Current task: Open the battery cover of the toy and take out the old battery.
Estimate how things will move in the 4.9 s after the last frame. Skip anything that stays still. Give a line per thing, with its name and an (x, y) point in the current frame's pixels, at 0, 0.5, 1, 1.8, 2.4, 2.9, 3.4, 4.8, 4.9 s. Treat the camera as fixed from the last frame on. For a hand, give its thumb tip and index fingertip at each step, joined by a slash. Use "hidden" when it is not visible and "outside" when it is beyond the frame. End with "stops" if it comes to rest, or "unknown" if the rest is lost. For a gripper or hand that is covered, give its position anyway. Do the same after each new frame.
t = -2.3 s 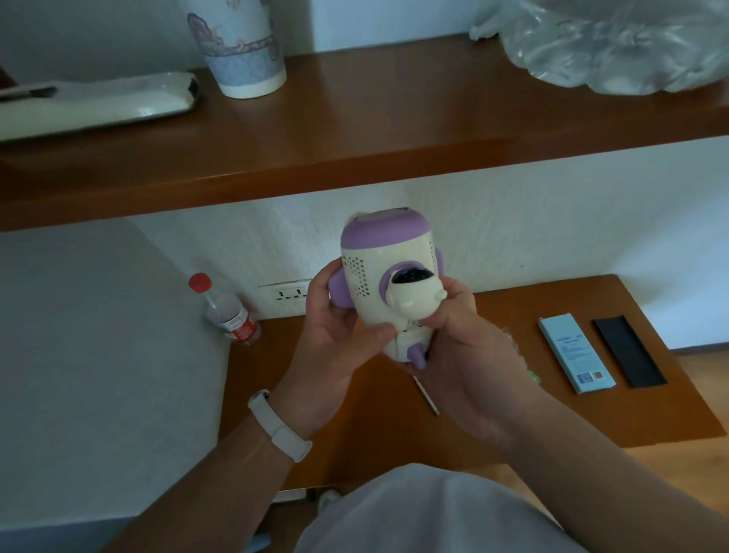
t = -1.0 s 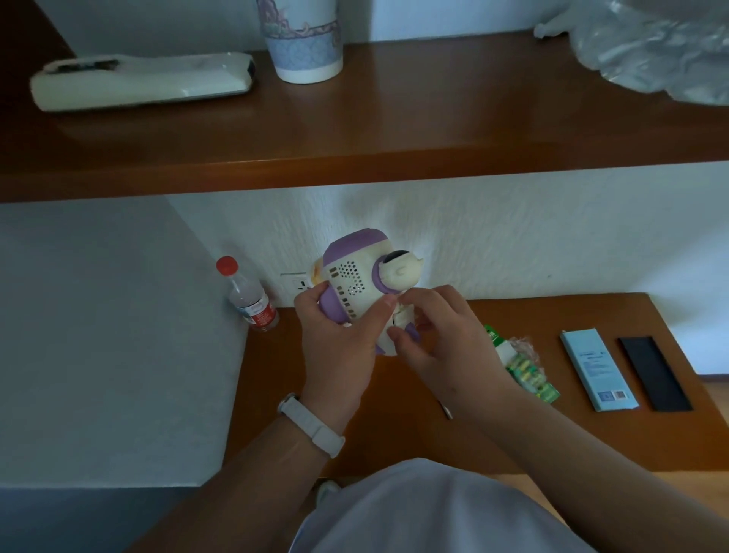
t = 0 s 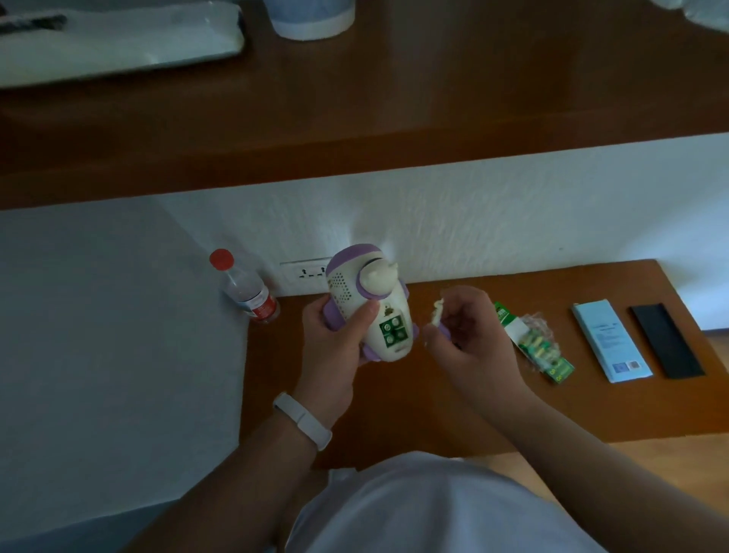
white and purple toy bubble gun: (368, 301) (323, 333) (320, 339) (384, 281) (505, 279) (550, 260) (518, 261) (545, 280) (539, 283)
small white and purple battery cover: (439, 318) (422, 375) (407, 363) (412, 372) stops
bunch of old green and gold batteries: (393, 331) (345, 359) (340, 367) (410, 328) (459, 337) (502, 345) (495, 343) hidden hidden
left hand: (375, 307)/(352, 294) (327, 338)/(312, 327) (324, 345)/(307, 336) (401, 313)/(353, 280) (539, 309)/(473, 258) (566, 290)/(500, 241) (530, 290)/(475, 238) (518, 303)/(533, 277) (511, 306)/(521, 277)
right hand: (425, 329)/(438, 305) (414, 364)/(414, 359) (409, 357)/(401, 359) (443, 309)/(414, 328) (472, 306)/(454, 315) (504, 290)/(483, 284) (485, 312)/(461, 307) unknown

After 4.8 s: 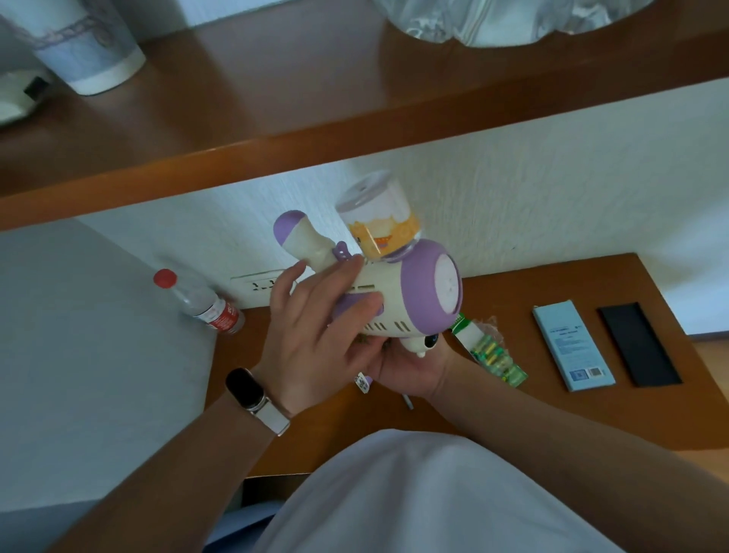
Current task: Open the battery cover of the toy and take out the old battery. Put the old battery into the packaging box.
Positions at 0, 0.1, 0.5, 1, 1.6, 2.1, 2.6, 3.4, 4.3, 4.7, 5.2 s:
white and purple toy bubble gun: (387, 291) (382, 294) (382, 305) (341, 271) (283, 306) (300, 344) (299, 348) stops
bunch of old green and gold batteries: hidden hidden hidden (358, 333) (348, 354) (356, 365) (361, 373) (379, 393) (474, 437) (483, 434) (507, 424)
single green and gold battery: (372, 443) (372, 443) (372, 443) (372, 443) (372, 443) (372, 443) (372, 443) (372, 443) (389, 448) (459, 419) hidden
left hand: (378, 314)/(368, 289) (372, 317)/(359, 289) (371, 337)/(353, 302) (350, 317)/(308, 251) (287, 310)/(265, 299) (288, 335)/(287, 336) (286, 343)/(287, 337) (273, 381)/(263, 371) (389, 447)/(383, 447) (457, 425)/(457, 421) (513, 432)/(503, 420)

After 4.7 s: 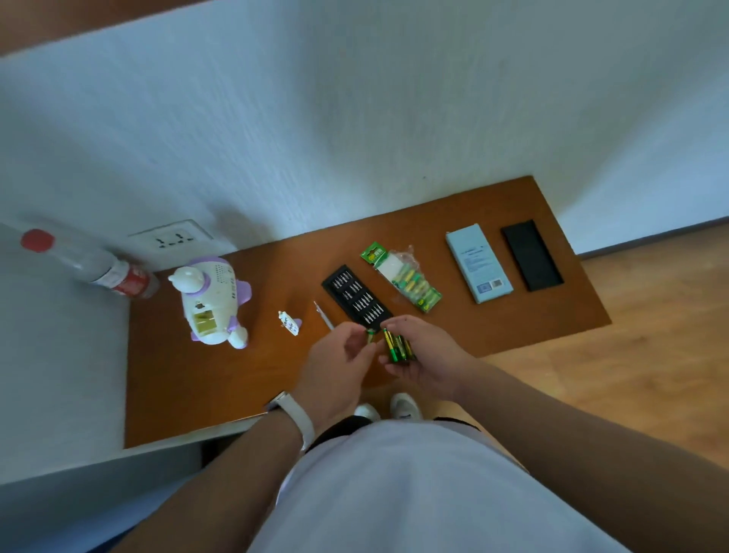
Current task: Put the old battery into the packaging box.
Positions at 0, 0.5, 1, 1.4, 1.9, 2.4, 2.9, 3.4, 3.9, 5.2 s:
bunch of old green and gold batteries: (398, 347) (411, 330) (442, 320) (535, 280) (613, 251) (626, 240) (565, 239) (536, 254) (518, 235) (529, 210)
light blue packaging box: (478, 263) (478, 263) (478, 263) (478, 263) (478, 263) (484, 269) (552, 214) (492, 252) (472, 246) (481, 226)
left hand: (373, 343)/(372, 339) (415, 335)/(407, 327) (423, 314)/(425, 304) (468, 283)/(455, 271) (491, 236)/(443, 224) (491, 236)/(451, 223) (555, 175)/(528, 160) (518, 209)/(481, 185) (455, 189)/(464, 191) (458, 170)/(482, 161)
right hand: (385, 325)/(377, 327) (397, 304)/(390, 307) (435, 294)/(426, 295) (531, 256)/(517, 262) (608, 225)/(590, 234) (620, 215)/(602, 222) (549, 213)/(535, 223) (506, 221)/(492, 239) (485, 234)/(482, 232) (498, 223)/(506, 220)

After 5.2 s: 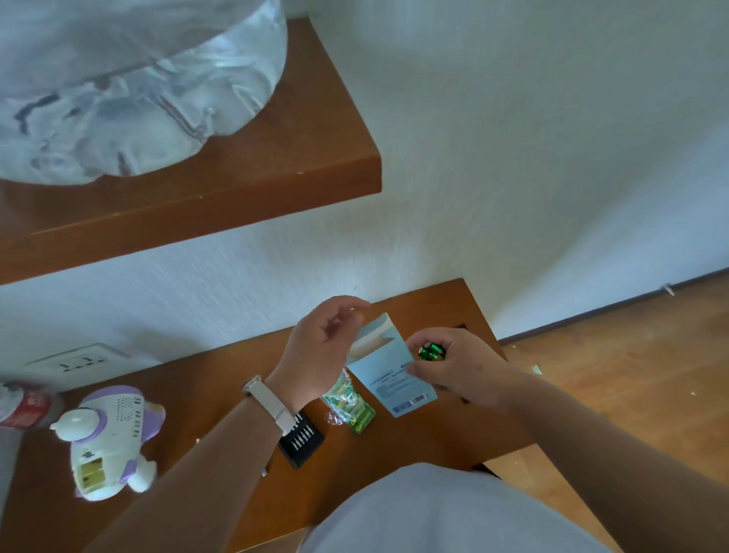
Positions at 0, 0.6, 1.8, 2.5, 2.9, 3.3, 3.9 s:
bunch of old green and gold batteries: (432, 352) (438, 361) (450, 335) (431, 322) (424, 324) (425, 325) (415, 323)
light blue packaging box: (388, 367) (391, 376) (371, 380) (415, 405) (413, 404) (406, 400) (398, 397)
left hand: (360, 313)/(378, 311) (365, 331)/(376, 323) (375, 360)/(377, 328) (422, 368)/(417, 342) (418, 365)/(411, 340) (419, 364)/(411, 336) (406, 358)/(403, 332)
right hand: (405, 363)/(409, 365) (411, 368)/(402, 365) (433, 311)/(423, 305) (414, 299)/(406, 299) (403, 307)/(396, 302) (402, 312)/(398, 310) (390, 308)/(394, 310)

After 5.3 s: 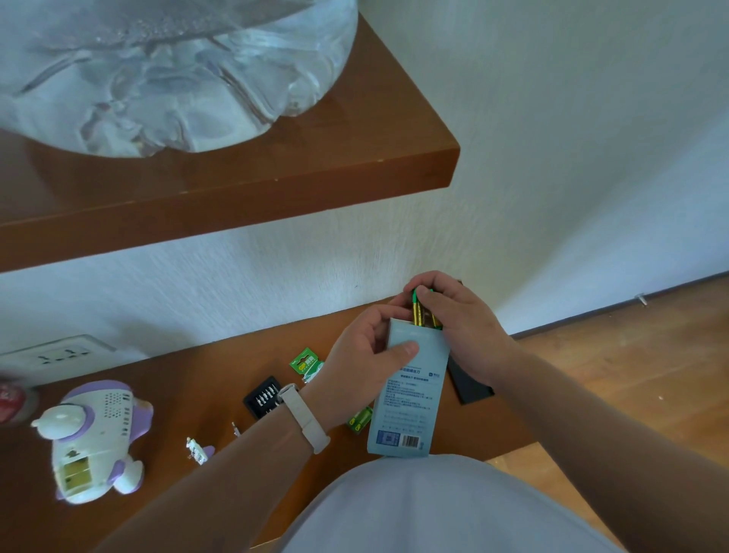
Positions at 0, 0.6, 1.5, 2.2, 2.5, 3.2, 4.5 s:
light blue packaging box: (408, 389) (407, 389) (400, 367) (408, 384) (406, 388) (399, 404) (416, 368)
left hand: (415, 345)/(409, 322) (412, 343)/(412, 318) (398, 326)/(377, 277) (411, 339)/(400, 308) (411, 343)/(404, 306) (397, 348)/(393, 336) (411, 381)/(409, 379)
right hand: (416, 288)/(401, 291) (418, 282)/(410, 295) (419, 307)/(407, 297) (430, 308)/(415, 310) (432, 312)/(415, 315) (412, 346)/(399, 339) (432, 379)/(436, 368)

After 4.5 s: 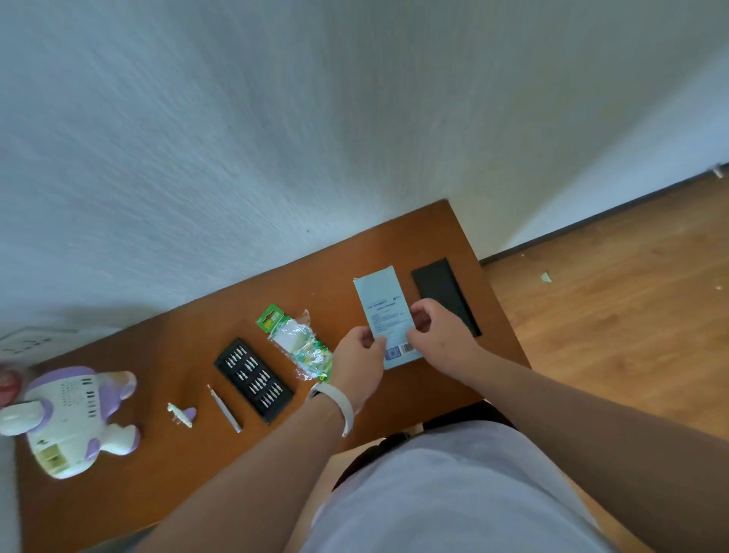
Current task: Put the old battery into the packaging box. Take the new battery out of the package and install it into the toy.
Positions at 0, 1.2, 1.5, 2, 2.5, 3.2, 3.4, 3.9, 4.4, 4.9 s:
pair of new green and gold batteries: hidden hidden hidden hidden (310, 336) (322, 341) (329, 338) (322, 323) (280, 341) (137, 399)
left hand: (381, 332)/(380, 329) (351, 364)/(333, 344) (329, 381)/(307, 361) (328, 385)/(307, 356) (318, 387)/(308, 358) (322, 387)/(308, 355) (322, 383)/(310, 356) (316, 336)/(316, 325) (279, 351)/(284, 343) (143, 404)/(140, 398)
right hand: (403, 329)/(407, 316) (390, 336)/(388, 315) (371, 344)/(366, 330) (326, 334)/(323, 335) (308, 342)/(305, 340) (324, 335)/(329, 340) (331, 338)/(341, 338) (324, 335)/(329, 338) (280, 358)/(299, 360) (139, 413)/(149, 426)

